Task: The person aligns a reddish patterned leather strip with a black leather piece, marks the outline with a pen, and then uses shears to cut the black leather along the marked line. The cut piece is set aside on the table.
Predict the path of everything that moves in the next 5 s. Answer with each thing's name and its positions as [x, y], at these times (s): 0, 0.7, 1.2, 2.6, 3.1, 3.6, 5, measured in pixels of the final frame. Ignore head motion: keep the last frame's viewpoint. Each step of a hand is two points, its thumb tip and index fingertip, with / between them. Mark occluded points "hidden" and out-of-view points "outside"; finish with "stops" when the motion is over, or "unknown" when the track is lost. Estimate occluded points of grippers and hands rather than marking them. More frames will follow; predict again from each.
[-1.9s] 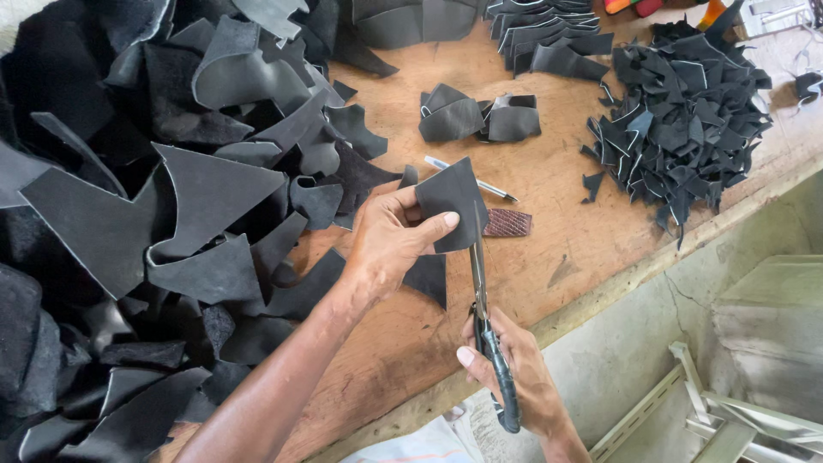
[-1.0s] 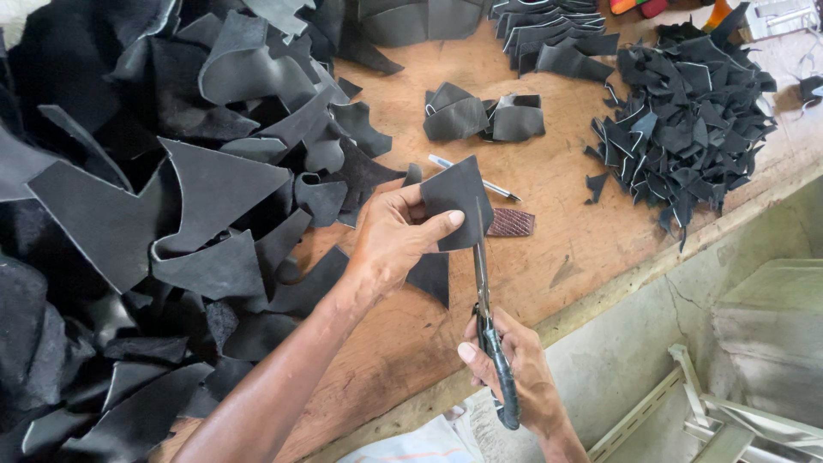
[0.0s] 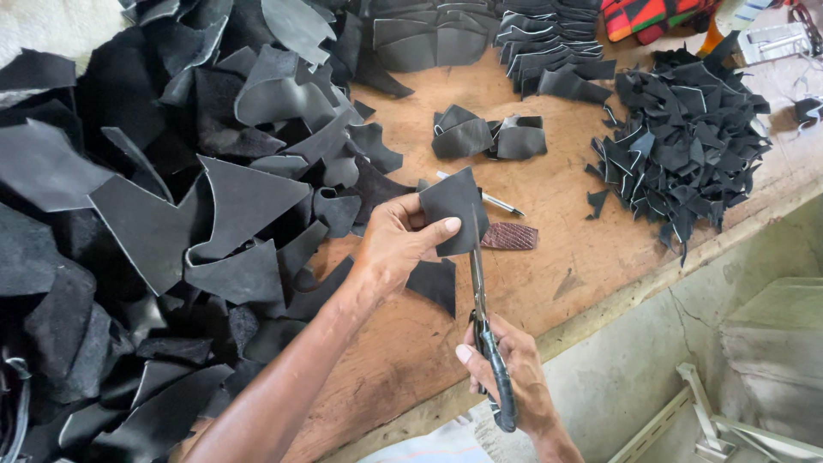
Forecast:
small rectangular black leather piece: [450, 210] [450, 211] [445, 211] [453, 231] [457, 237] [453, 240] [468, 268]
thin black leather offcut strip: hidden hidden hidden [479, 226] [486, 233] [481, 235] [503, 258]
left hand: [455, 223]/[458, 204] [454, 225]/[456, 206] [446, 225]/[416, 182] [456, 246]/[453, 210] [458, 254]/[456, 218] [456, 255]/[455, 217] [469, 282]/[476, 238]
right hand: [460, 352]/[467, 348] [460, 353]/[468, 353] [454, 352]/[462, 355] [458, 354]/[468, 358] [458, 344]/[463, 342] [458, 348]/[463, 347] [476, 359]/[482, 362]

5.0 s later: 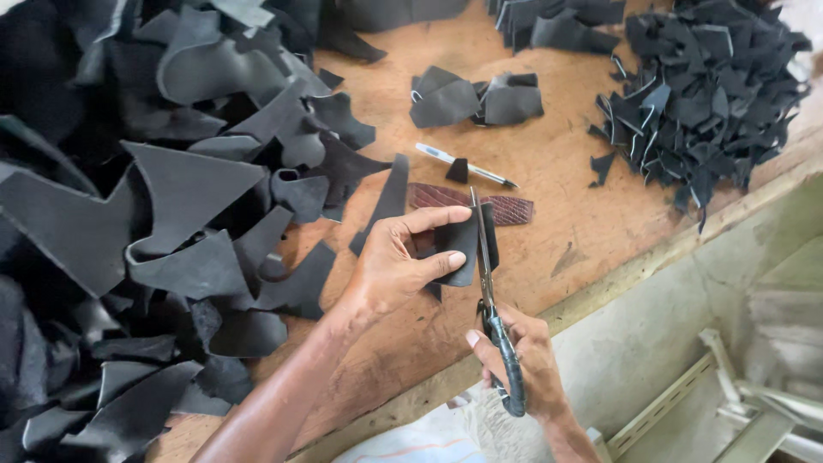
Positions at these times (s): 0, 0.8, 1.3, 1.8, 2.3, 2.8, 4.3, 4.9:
black-handled metal shears: [490, 306] [500, 263] [492, 246] [508, 245] [535, 222] [533, 291] [534, 210] [530, 211]
small rectangular black leather piece: [457, 247] [465, 289] stops
L-shaped black leather scrap: [388, 212] [388, 212] [408, 253] [407, 234] [441, 224] [406, 179] [405, 212] [408, 214]
thin black leather offcut strip: [490, 235] [498, 216] stops
left hand: [460, 261]/[466, 213] [388, 274]/[355, 229] [386, 262]/[355, 200] [389, 238]/[364, 203] [444, 268]/[440, 211] [413, 201]/[422, 173] [427, 250]/[440, 239] [427, 245]/[443, 241]
right hand: [472, 339]/[480, 342] [493, 301]/[505, 285] [488, 285]/[497, 269] [493, 279]/[507, 266] [482, 261]/[499, 245] [523, 335]/[520, 319] [487, 248]/[497, 233] [480, 257]/[489, 232]

